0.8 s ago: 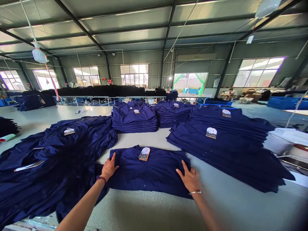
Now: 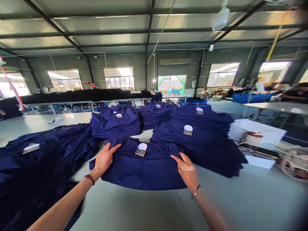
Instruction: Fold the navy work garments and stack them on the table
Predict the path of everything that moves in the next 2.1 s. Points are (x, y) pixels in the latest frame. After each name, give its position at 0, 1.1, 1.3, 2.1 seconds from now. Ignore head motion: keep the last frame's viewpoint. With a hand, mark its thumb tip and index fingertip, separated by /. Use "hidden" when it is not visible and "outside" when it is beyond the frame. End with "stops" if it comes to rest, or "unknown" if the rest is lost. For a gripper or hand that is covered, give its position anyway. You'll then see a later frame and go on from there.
folded navy garment with tag: (143, 166) (193, 141) (194, 143) (194, 143)
left hand: (109, 154)/(119, 144) (171, 129)/(172, 121) (176, 134)/(173, 131) (176, 137)/(176, 133)
right hand: (180, 161)/(171, 156) (226, 140)/(224, 134) unknown

